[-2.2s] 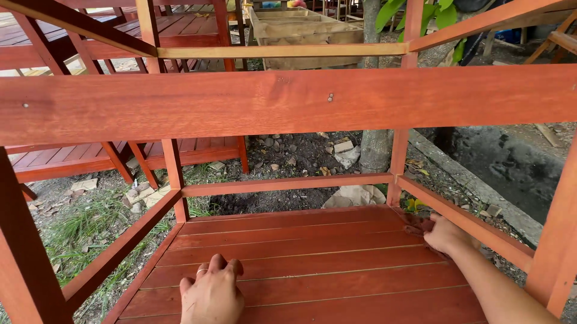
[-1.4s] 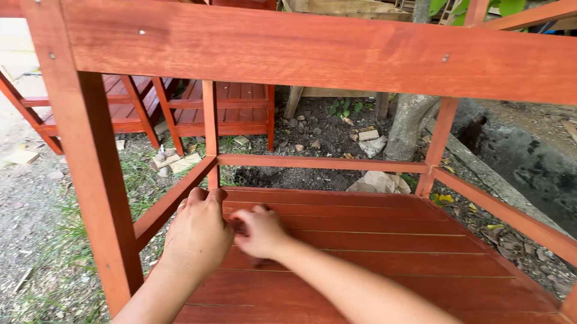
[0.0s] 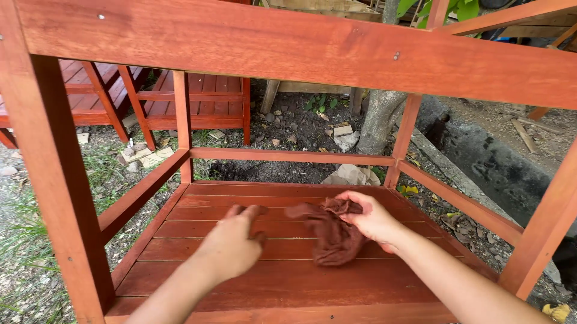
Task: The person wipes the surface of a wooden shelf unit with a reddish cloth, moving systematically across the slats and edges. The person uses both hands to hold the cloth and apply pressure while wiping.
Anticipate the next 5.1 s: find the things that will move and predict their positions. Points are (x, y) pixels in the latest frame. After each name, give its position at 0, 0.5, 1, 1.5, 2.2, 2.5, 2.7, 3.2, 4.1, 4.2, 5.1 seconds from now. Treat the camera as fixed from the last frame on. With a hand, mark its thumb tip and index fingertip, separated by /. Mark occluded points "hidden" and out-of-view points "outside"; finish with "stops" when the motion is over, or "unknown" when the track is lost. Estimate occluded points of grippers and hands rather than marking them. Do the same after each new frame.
reddish-brown cloth: (335, 232) (293, 176) (279, 186) (292, 179) (294, 205) (268, 210) (273, 211) (295, 177) (276, 198) (292, 204) (298, 243)
left hand: (260, 237)/(259, 208) (310, 235)/(234, 190) (243, 174)/(252, 167) (293, 178)/(263, 137) (276, 178)/(258, 184) (241, 163)/(252, 169) (266, 171)/(267, 175) (260, 189)/(271, 191) (276, 190)/(274, 183) (284, 194)/(287, 187) (208, 278)/(197, 236)
right hand: (339, 215)/(334, 201) (319, 151)/(301, 145) (317, 169)/(321, 158) (303, 171)/(284, 179) (294, 184)/(290, 176) (280, 193)/(268, 181) (293, 181)/(273, 184) (309, 147)/(312, 138) (320, 173)/(305, 184) (325, 176)/(297, 178) (294, 272)/(290, 224)

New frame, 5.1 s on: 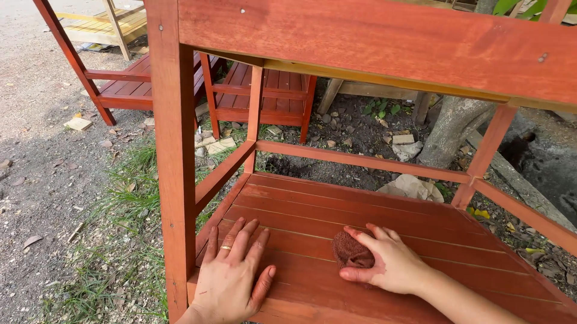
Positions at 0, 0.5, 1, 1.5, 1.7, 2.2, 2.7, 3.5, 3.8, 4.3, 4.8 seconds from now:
reddish-brown cloth: (353, 249) (208, 222) (439, 291) (342, 285) (299, 282) (369, 297) (353, 294) (289, 295) (224, 290) (227, 283) (226, 297)
left hand: (269, 267)/(262, 224) (267, 276)/(259, 228) (261, 279)/(253, 231) (257, 283)/(252, 240) (258, 279)/(255, 236) (261, 286)/(259, 239) (198, 303)/(208, 255) (153, 241)/(154, 202) (150, 236)/(172, 206) (163, 234)/(191, 211) (169, 233)/(192, 210)
right hand: (348, 278)/(347, 228) (205, 241)/(202, 212) (439, 309)/(422, 275) (212, 266)/(200, 248) (320, 298)/(299, 276) outside/(371, 298) (362, 317)/(339, 294) outside/(262, 322) outside/(213, 316) outside outside

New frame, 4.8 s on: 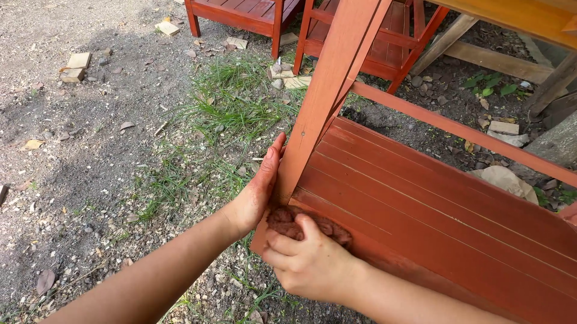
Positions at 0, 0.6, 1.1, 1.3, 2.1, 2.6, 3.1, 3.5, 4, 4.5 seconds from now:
reddish-brown cloth: (302, 226) (325, 231) outside (398, 296) (354, 256) outside (430, 299) outside outside (388, 282)
left hand: (272, 147)/(285, 134) (303, 185)/(309, 135) (389, 214)/(406, 191) (394, 198)/(403, 170) (402, 155)/(402, 144) (431, 234)/(432, 207) (426, 229)/(439, 210) (430, 244)/(443, 220) (416, 169)/(412, 163) (507, 228)/(505, 209)
right hand: (279, 273)/(282, 261) (309, 270)/(306, 260) outside (362, 310)/(360, 300) (315, 285)/(316, 273) outside (393, 320)/outside outside outside (366, 301)/(362, 291)

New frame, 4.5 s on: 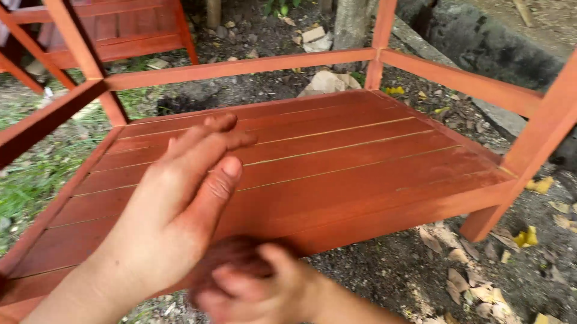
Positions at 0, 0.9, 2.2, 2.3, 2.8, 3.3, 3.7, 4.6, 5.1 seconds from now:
reddish-brown cloth: (236, 263) (390, 231) outside outside outside outside outside (541, 162) (539, 161)
left hand: (231, 166)/(242, 141) (349, 216)/(355, 174) (354, 211)/(357, 169) (358, 210)/(361, 169) (398, 181)/(396, 143) (400, 176)/(398, 168) (400, 153)/(395, 139) (392, 184)/(389, 161) (378, 191)/(375, 165)
right hand: (224, 299)/(209, 297) (367, 249)/(381, 242) outside (555, 131)/outside outside outside outside (528, 182)/(505, 151) (520, 172)/(505, 135)

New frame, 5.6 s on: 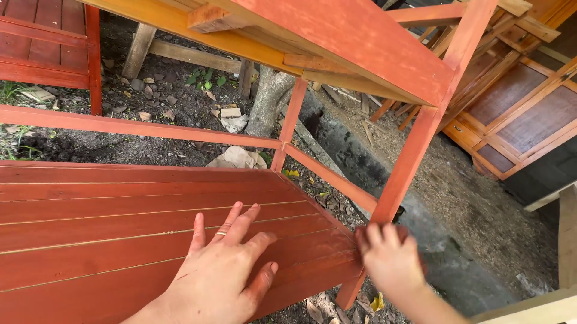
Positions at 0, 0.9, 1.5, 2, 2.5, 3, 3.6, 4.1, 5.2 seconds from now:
reddish-brown cloth: (379, 238) (403, 255) (391, 163) (370, 221) (401, 155) (327, 318) (336, 299) (303, 284) outside
left hand: (270, 268)/(268, 237) (278, 284)/(275, 252) (309, 216)/(305, 189) (299, 237)/(290, 216) (330, 232)/(323, 207) (328, 245)/(323, 223) (319, 264)/(312, 233) (321, 230)/(316, 196) unknown
right hand: (376, 251)/(362, 225) (410, 270)/(396, 250) (386, 166)/(400, 155) (368, 218)/(381, 214) (397, 158)/(413, 149) outside/(334, 319) (332, 313)/(343, 296) (291, 316)/(303, 300) outside

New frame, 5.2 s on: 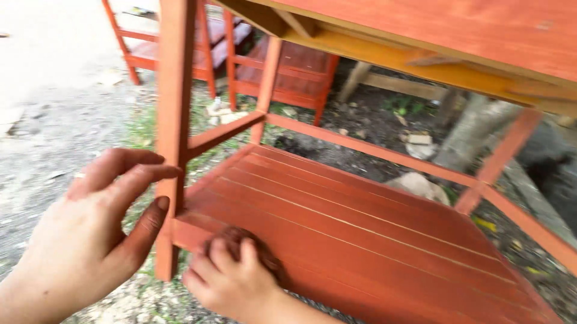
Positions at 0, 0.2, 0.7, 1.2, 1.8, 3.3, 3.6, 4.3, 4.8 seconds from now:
reddish-brown cloth: (245, 250) (162, 221) (219, 213) (173, 217) (163, 208) (162, 184) outside (150, 84) outside
left hand: (156, 205)/(168, 173) (78, 199)/(86, 166) (67, 149)/(79, 124) outside outside (55, 156)/(45, 124) (72, 129)/(62, 98) outside outside
right hand: (199, 280)/(204, 271) (106, 248)/(113, 235) (186, 261)/(182, 249) (156, 259)/(144, 242) (169, 234)/(162, 227) (133, 227)/(124, 204) outside (122, 135)/(123, 127) outside

